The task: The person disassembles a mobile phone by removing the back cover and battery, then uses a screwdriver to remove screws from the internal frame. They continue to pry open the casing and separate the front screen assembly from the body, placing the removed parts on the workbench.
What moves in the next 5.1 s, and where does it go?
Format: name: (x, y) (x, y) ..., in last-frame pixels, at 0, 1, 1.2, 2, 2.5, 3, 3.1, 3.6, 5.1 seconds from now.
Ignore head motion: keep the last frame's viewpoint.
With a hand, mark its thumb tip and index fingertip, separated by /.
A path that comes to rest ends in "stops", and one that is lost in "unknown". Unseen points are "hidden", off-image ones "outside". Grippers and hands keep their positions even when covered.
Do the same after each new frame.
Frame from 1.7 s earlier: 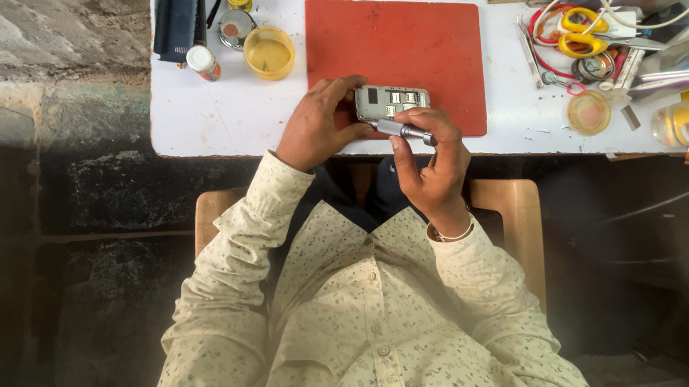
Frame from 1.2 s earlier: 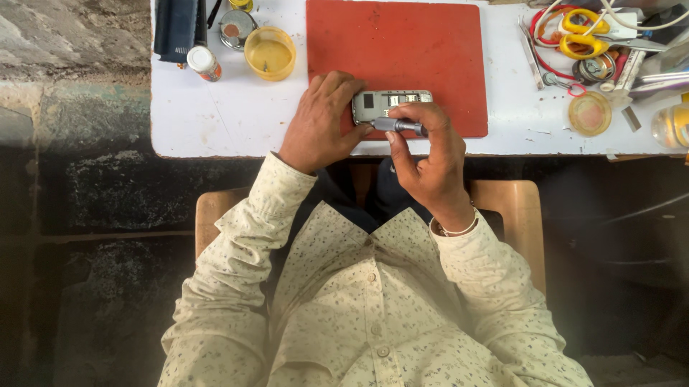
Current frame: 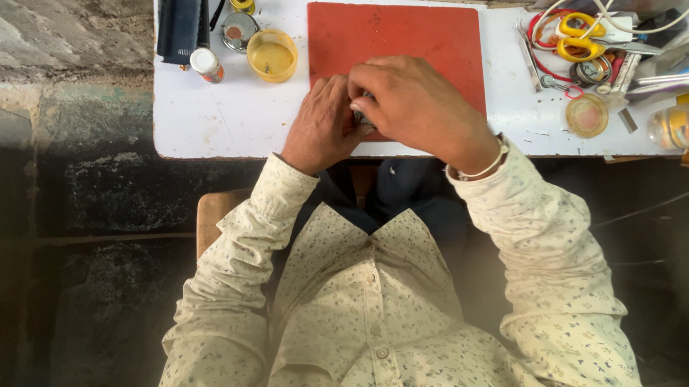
silver precision screwdriver: (360, 114) (356, 111) (362, 103) (363, 104) (369, 103) (395, 97) (402, 89) (401, 78) (367, 73)
left hand: (370, 127)/(357, 91) (368, 128)/(355, 88) (366, 128)/(355, 85) (368, 128)/(358, 87) (369, 128)/(361, 81) (358, 122)/(360, 81) (360, 118)/(358, 88) (317, 92)/(312, 93) (367, 120)/(361, 107)
right hand: (356, 101)/(363, 94) (351, 104)/(359, 89) (346, 118)/(359, 86) (361, 115)/(360, 91) (363, 111)/(361, 91) (395, 106)/(395, 89) (397, 99)/(402, 78) (397, 85)/(406, 62) (351, 61)/(359, 55)

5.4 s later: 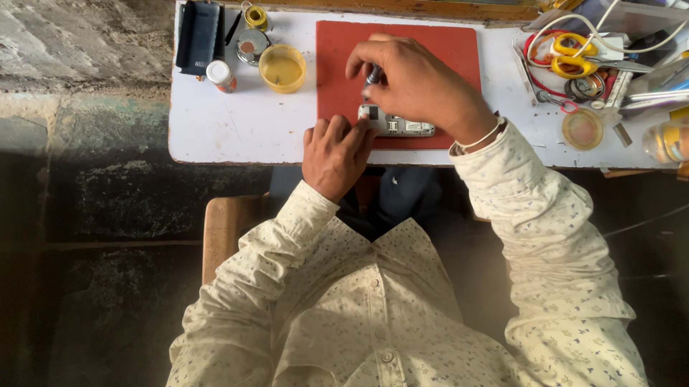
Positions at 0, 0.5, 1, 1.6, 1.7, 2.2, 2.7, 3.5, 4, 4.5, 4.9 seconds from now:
silver precision screwdriver: (372, 78) (370, 86) (373, 82) (375, 79) (376, 79) (379, 78) (378, 88) (393, 96) (432, 93) (552, 107) (532, 100)
left hand: (372, 132)/(366, 119) (373, 131)/(366, 118) (372, 132)/(366, 118) (373, 131)/(366, 117) (373, 131)/(367, 118) (374, 132)/(367, 119) (374, 133)/(367, 119) (357, 120)/(346, 105) (312, 99)/(307, 95) (274, 100)/(268, 102) (267, 96)/(254, 89)
right hand: (363, 87)/(357, 71) (355, 74)/(367, 54) (360, 88)/(366, 66) (361, 88)/(370, 63) (366, 85)/(372, 69) (358, 87)/(372, 59) (380, 92)/(368, 77) (387, 105)/(392, 84) (429, 100)/(445, 81) (540, 109)/(561, 107) (525, 110)/(539, 107)

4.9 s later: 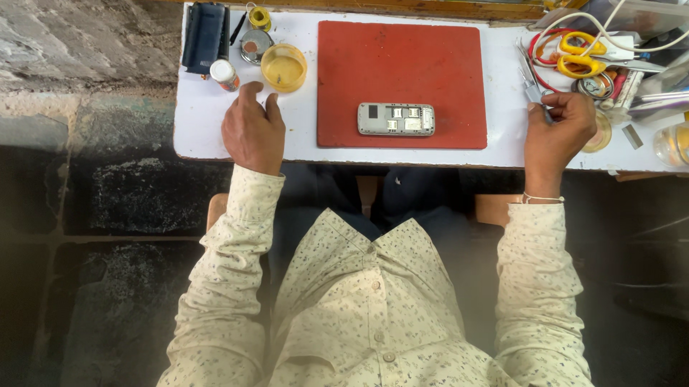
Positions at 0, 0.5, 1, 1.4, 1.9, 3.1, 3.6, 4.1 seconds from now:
silver precision screwdriver: (536, 99) (533, 99) (523, 97) (523, 97) (524, 98) (474, 121) (470, 117) (472, 112)
left hand: (271, 95)/(259, 88) (309, 103)/(291, 88) (375, 145)/(365, 101) stops
right hand: (531, 109)/(546, 106) (530, 111)/(542, 107) (528, 113)/(538, 110) (526, 113)/(536, 110) (515, 109)/(527, 101) (474, 131)/(478, 115) (467, 125)/(462, 109) (457, 114)/(473, 101)

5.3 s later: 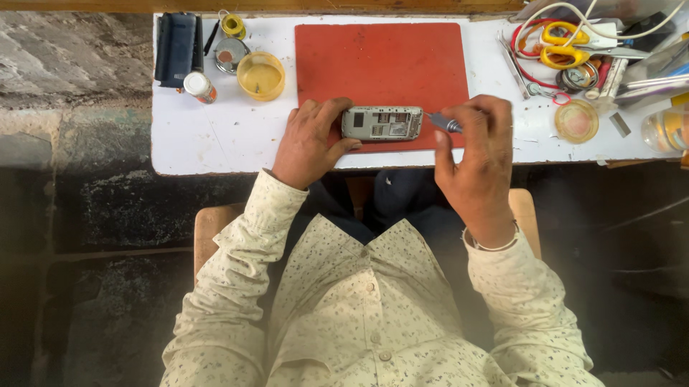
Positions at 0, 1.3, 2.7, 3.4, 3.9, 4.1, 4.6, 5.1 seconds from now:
silver precision screwdriver: (447, 123) (441, 125) (447, 153) (412, 151) (396, 149) (416, 153) (416, 129) (504, 99)
right hand: (440, 122)/(454, 108) (446, 136)/(448, 130) (443, 156)/(455, 144) (409, 155)/(418, 142) (398, 156)/(398, 153) (414, 155)/(420, 148) (411, 130)/(419, 117) (488, 100)/(504, 98)

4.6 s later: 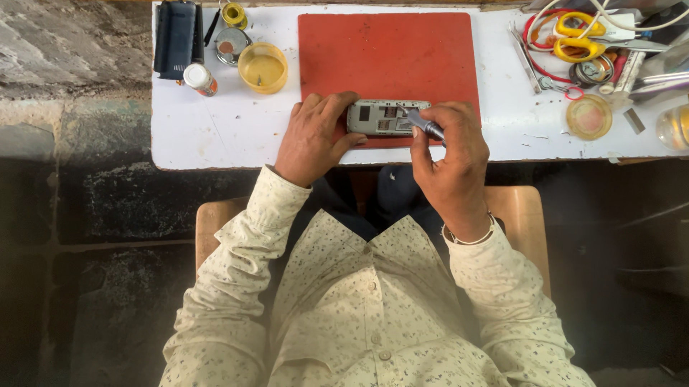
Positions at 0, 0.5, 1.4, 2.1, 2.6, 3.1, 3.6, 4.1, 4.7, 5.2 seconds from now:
grey mobile phone without back cover: (388, 117) (387, 115) (390, 92) (415, 54) (399, 64) (388, 63) (385, 60) (383, 58) stops
silver precision screwdriver: (423, 124) (514, 94) (503, 66) stops
small flat metal pry blade: (634, 120) (634, 120) (634, 120) (634, 120) (634, 120) (628, 130) (624, 138) (619, 146) (652, 123) (427, 84)
left hand: (364, 141)/(355, 99) (364, 138)/(351, 95) (379, 105)/(360, 67) (414, 50)/(401, 8) (404, 61)/(396, 6) (394, 56)/(382, 10) (389, 46)/(381, 5) (386, 40)/(374, 11) (379, 36)/(363, 18) (373, 34)/(366, 26)
right hand: (417, 125)/(426, 112) (497, 94)/(513, 92) (416, 115)/(427, 76) (413, 90)/(419, 60) (461, 109)/(469, 104) (596, 113)/(602, 104) (615, 153)/(612, 130) (623, 156)/(621, 143) (638, 128)/(655, 118) (426, 89)/(430, 73)

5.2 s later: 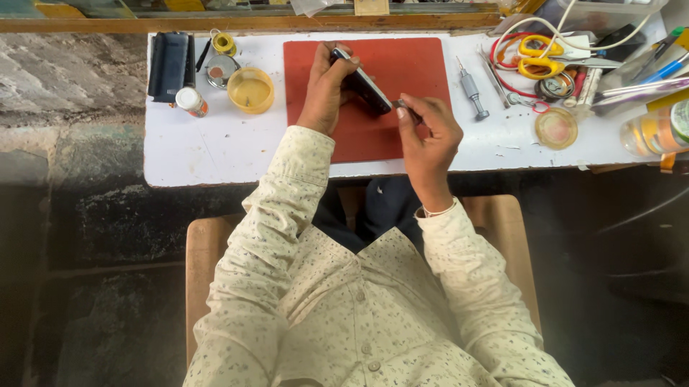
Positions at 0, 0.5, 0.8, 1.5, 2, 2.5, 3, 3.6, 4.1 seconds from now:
small flat metal pry blade: (401, 105) (393, 105) (393, 105) (388, 107) (392, 101) (377, 85) (373, 81) (370, 84) (372, 77)
left hand: (352, 61)/(346, 54) (354, 62)/(348, 56) (355, 61)/(349, 56) (354, 62)/(350, 58) (356, 61)/(351, 55) (354, 56)/(354, 58) (355, 55)/(354, 59) (353, 54)/(356, 54) (352, 53)/(360, 58)
right hand: (402, 110)/(404, 95) (397, 109)/(396, 94) (397, 110)/(396, 96) (394, 112)/(389, 100) (396, 104)/(396, 91) (382, 89)/(381, 77) (378, 87)/(378, 75) (378, 87)/(378, 77) (378, 81)/(378, 70)

